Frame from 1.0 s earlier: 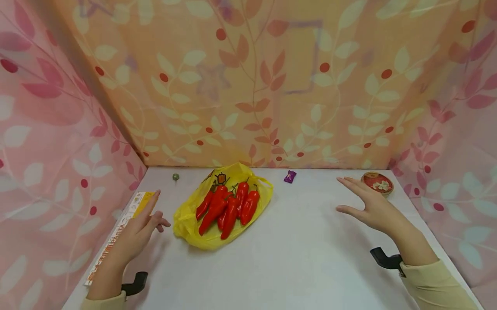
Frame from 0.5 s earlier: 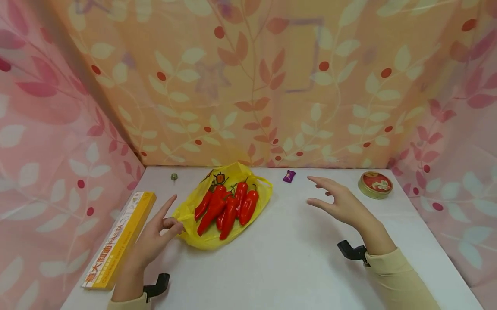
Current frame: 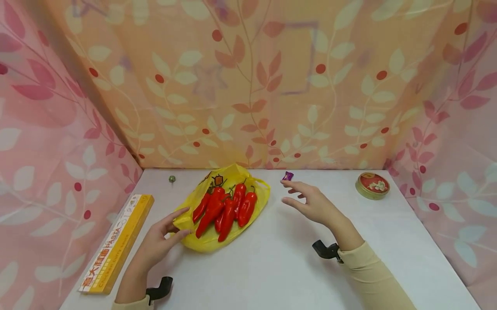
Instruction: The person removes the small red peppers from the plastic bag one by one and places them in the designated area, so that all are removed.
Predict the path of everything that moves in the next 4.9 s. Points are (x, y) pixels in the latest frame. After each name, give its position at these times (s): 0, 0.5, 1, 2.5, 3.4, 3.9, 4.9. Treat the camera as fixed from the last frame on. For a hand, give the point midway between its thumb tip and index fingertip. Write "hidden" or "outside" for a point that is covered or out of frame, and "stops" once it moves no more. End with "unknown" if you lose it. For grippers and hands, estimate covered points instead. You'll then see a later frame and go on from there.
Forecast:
red pepper: (227, 220) (227, 220) (227, 220) (234, 214) (267, 208) (288, 207) (323, 210)
right hand: (281, 193) (252, 196) (235, 201) (231, 195) (256, 192) (279, 191) (317, 196)

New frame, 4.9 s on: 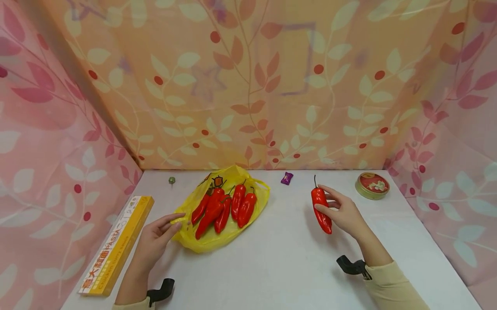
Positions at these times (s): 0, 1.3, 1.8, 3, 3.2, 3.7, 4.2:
red pepper: (322, 210) (368, 225) (371, 227) stops
right hand: (317, 196) (363, 210) (367, 213) (357, 202) (347, 199) (319, 196) (294, 197)

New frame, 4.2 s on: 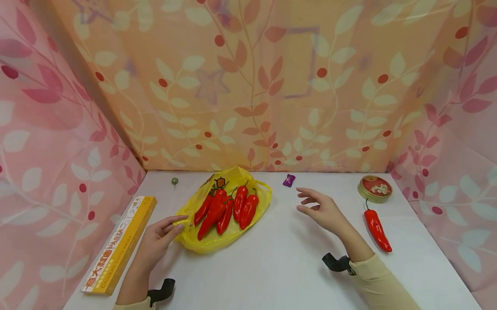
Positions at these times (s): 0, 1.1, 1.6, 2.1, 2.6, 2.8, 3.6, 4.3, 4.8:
red pepper: (248, 211) (248, 211) (249, 211) (247, 214) (241, 214) (243, 212) (275, 210) (297, 213) (314, 213)
right hand: (296, 199) (253, 198) (249, 198) (246, 200) (237, 200) (240, 196) (270, 197) (291, 199) (311, 200)

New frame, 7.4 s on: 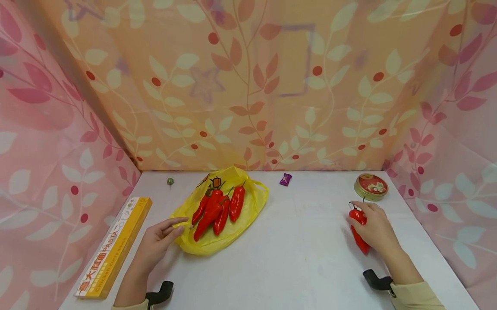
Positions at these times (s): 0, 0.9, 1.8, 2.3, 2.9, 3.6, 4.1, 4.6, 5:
red pepper: (237, 203) (237, 203) (237, 203) (237, 203) (237, 204) (235, 211) (238, 217) (255, 218) (273, 214)
right hand: (350, 212) (295, 200) (256, 194) (241, 193) (234, 191) (230, 197) (230, 203) (244, 207) (265, 200)

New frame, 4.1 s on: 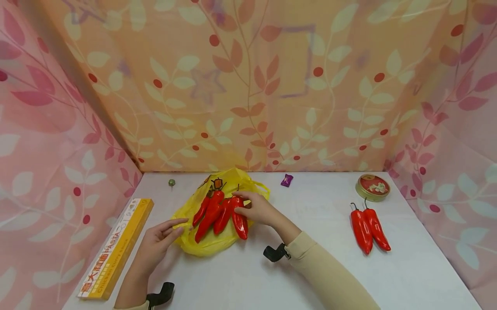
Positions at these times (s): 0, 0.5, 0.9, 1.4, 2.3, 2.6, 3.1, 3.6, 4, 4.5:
red pepper: (239, 218) (256, 219) (273, 215) (298, 216) (348, 230) stops
right hand: (231, 204) (245, 207) (266, 201) (291, 203) (344, 216) (346, 218) (343, 217) (342, 219) (343, 216) (314, 204)

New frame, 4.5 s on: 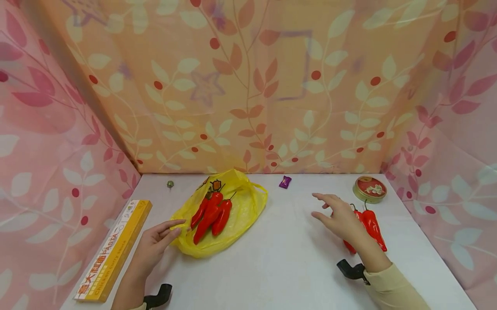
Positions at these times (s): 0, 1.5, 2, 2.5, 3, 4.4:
red pepper: (207, 222) (207, 222) (206, 222) (209, 218) (232, 213) (321, 222)
right hand: (312, 205) (215, 208) (207, 209) (210, 201) (227, 196) (316, 208)

